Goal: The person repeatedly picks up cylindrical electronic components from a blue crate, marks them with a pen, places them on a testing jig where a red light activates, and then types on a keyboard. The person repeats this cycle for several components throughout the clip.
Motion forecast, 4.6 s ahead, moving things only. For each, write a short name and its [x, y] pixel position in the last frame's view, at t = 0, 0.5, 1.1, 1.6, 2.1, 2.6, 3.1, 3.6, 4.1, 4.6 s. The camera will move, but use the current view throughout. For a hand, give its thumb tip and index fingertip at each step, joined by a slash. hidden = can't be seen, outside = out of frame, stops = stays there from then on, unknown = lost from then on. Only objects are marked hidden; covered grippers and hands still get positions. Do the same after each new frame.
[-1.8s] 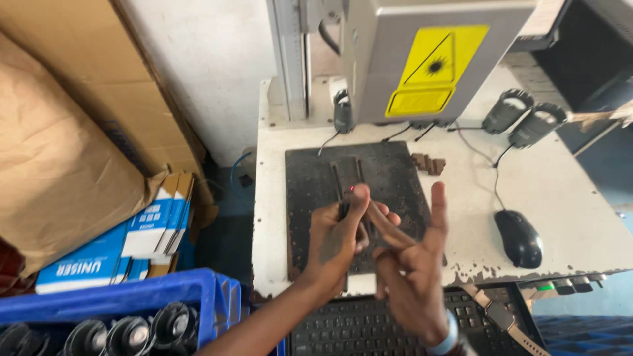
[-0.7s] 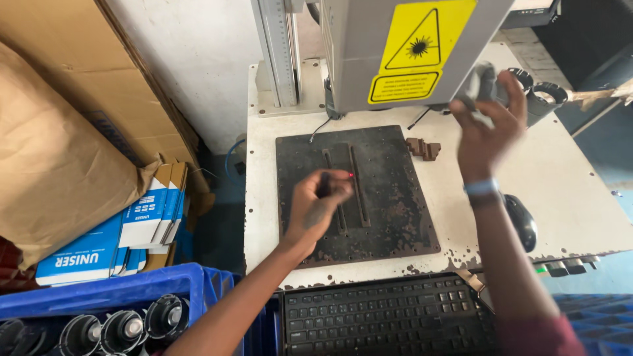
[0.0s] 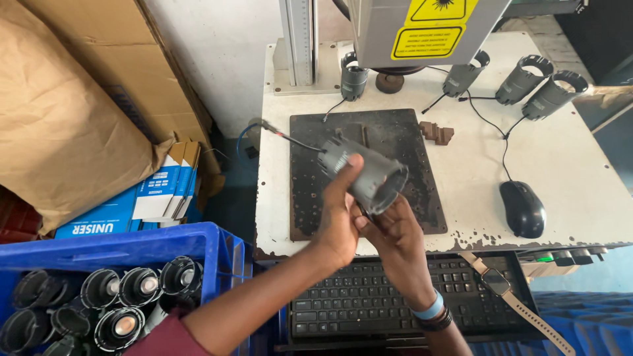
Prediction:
grey cylindrical lamp housing with cable: [364, 174] [351, 168] [368, 203] [372, 216] [376, 222] [378, 225] [374, 227] stops
black fine-tip marker pen: [364, 213] [353, 216] [481, 292] [469, 273] [475, 264] [476, 268] [472, 268] stops
left hand: [350, 162]/[375, 171] [334, 161]/[359, 167] [361, 179]/[371, 193] [391, 188]/[381, 184] [397, 194]/[384, 189] [397, 194]/[386, 196] [393, 197]/[382, 198] stops
right hand: [361, 222]/[372, 188] [365, 227]/[356, 239] [495, 265]/[489, 244] [426, 215]/[414, 217] [419, 230]/[422, 231] [417, 233]/[416, 234] [414, 235]/[411, 235] [409, 233]/[407, 234] [412, 232]/[410, 234] [413, 233]/[413, 236]

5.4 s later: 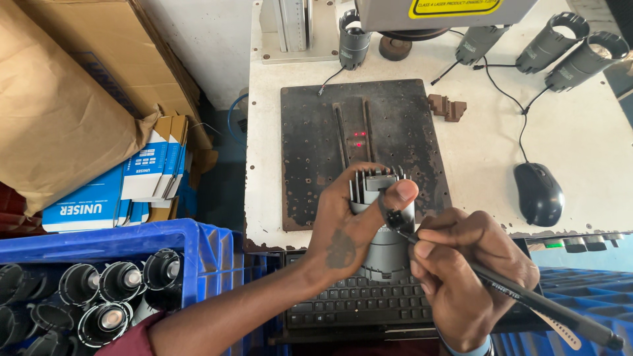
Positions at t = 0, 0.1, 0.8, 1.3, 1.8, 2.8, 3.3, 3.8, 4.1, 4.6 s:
grey cylindrical lamp housing with cable: [382, 225] [382, 225] [381, 229] [368, 185] [359, 143] [355, 155] stops
black fine-tip marker pen: [510, 291] [509, 290] [505, 291] [432, 243] [394, 184] [392, 203] [391, 203] [391, 203] [392, 202] [449, 288]
left hand: [409, 191]/[394, 188] [409, 191]/[394, 188] [405, 193]/[391, 187] [360, 147]/[365, 188] [358, 168]/[345, 158] [341, 181]/[332, 158] [340, 181]/[330, 157] [340, 180]/[331, 157] [342, 181]/[328, 155] [319, 188]/[307, 126]
right hand: [432, 237]/[433, 239] [435, 237]/[433, 239] [448, 240]/[445, 240] [386, 200]/[400, 199] [378, 159]/[382, 161] [369, 178]/[377, 182] [371, 177]/[375, 181] [367, 178]/[377, 183] [366, 180]/[377, 183] [420, 245]/[435, 252]

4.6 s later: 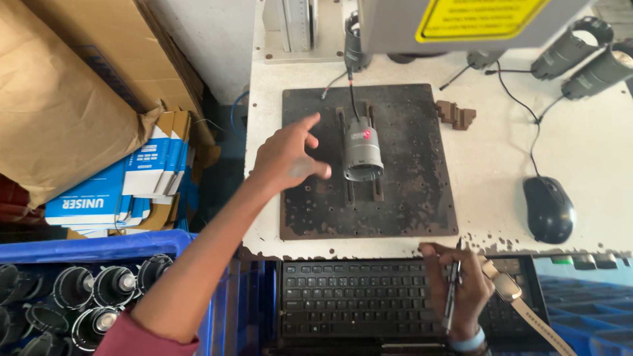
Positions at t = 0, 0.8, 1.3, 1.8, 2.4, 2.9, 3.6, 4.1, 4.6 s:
black fine-tip marker pen: [453, 287] [405, 189] stops
left hand: [323, 181]/[313, 116] [353, 168]/[346, 134] [355, 167]/[347, 134] [354, 167]/[347, 134] [356, 171]/[343, 132] [354, 170]/[346, 136] stops
right hand: [425, 242]/[440, 250] [383, 166]/[395, 172] stops

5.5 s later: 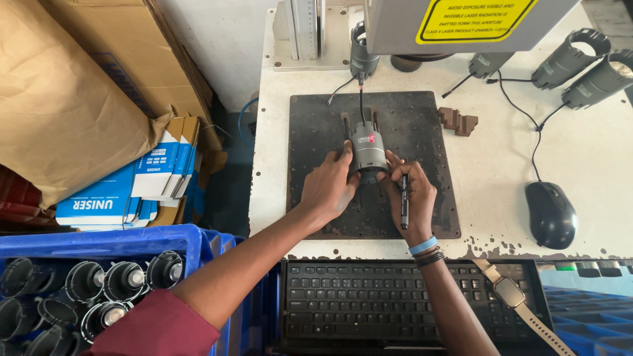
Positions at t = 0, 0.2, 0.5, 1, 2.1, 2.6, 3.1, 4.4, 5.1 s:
grey cylindrical lamp housing with cable: [368, 149] [368, 151] [368, 151] [368, 151] [368, 151] [368, 151] [368, 151] [408, 242] [410, 250]
black fine-tip marker pen: [405, 196] [410, 197] [462, 312] [461, 330] [461, 330] [460, 329] [462, 322] [440, 328] [438, 333]
left hand: [355, 177]/[345, 142] [359, 184]/[340, 139] [306, 155]/[310, 129] [287, 128]/[309, 117] [348, 192]/[330, 145] [349, 190]/[333, 154] [332, 177]/[332, 152] [397, 252]/[403, 151] [409, 277]/[377, 141]
right hand: [381, 174]/[393, 177] [384, 177]/[400, 176] [438, 274]/[447, 273] [437, 318]/[447, 320] [438, 314]/[446, 316] [437, 314]/[445, 318] [439, 289]/[448, 279] [368, 255]/[455, 280] [380, 254]/[454, 289]

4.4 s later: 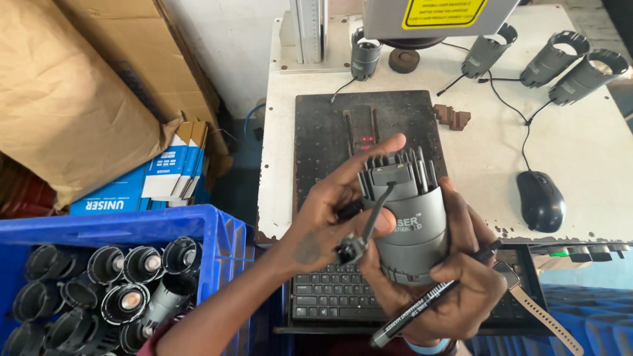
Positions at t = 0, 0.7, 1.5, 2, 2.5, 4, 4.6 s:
grey cylindrical lamp housing with cable: [405, 220] [408, 227] [389, 249] [392, 262] stops
black fine-tip marker pen: [435, 294] [435, 301] [520, 315] [504, 328] [503, 327] [504, 329] [496, 327]
left hand: [395, 224]/[400, 140] [406, 246]/[377, 132] [397, 232]/[397, 177] [408, 241]/[401, 183] [407, 246]/[406, 185] [410, 250]/[404, 188] [407, 250]/[402, 189]
right hand: [369, 232]/[449, 250] [380, 233]/[448, 260] [489, 319]/[457, 259] [459, 299]/[459, 282] [469, 301]/[469, 284] [468, 302]/[463, 287] [464, 306]/[465, 289]

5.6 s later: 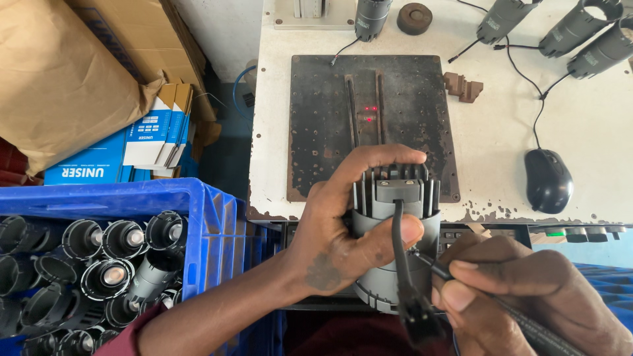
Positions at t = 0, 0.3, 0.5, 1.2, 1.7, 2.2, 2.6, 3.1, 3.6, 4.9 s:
grey cylindrical lamp housing with cable: [397, 242] [398, 242] [398, 242] [398, 245] [400, 244] [391, 232] [385, 232] [379, 156] [368, 126] [363, 133]
black fine-tip marker pen: [504, 310] [505, 310] [505, 310] [503, 312] [542, 285] [488, 273] [482, 272] [422, 175] [394, 155] [392, 158]
left hand: [418, 228]/[414, 164] [418, 228]/[414, 164] [418, 228]/[413, 165] [419, 231]/[418, 164] [419, 228]/[416, 166] [403, 214]/[398, 152] [396, 202]/[394, 158] [380, 130]/[370, 128] [374, 160]/[348, 101] [351, 164]/[343, 108]
right hand: [471, 284]/[470, 259] [468, 287]/[472, 269] [466, 289]/[474, 271] [467, 287]/[472, 272] [458, 196]/[435, 195] [429, 242]/[472, 223] [410, 253]/[459, 217] [380, 177]/[404, 141] [376, 143]/[395, 129] [366, 146]/[387, 134]

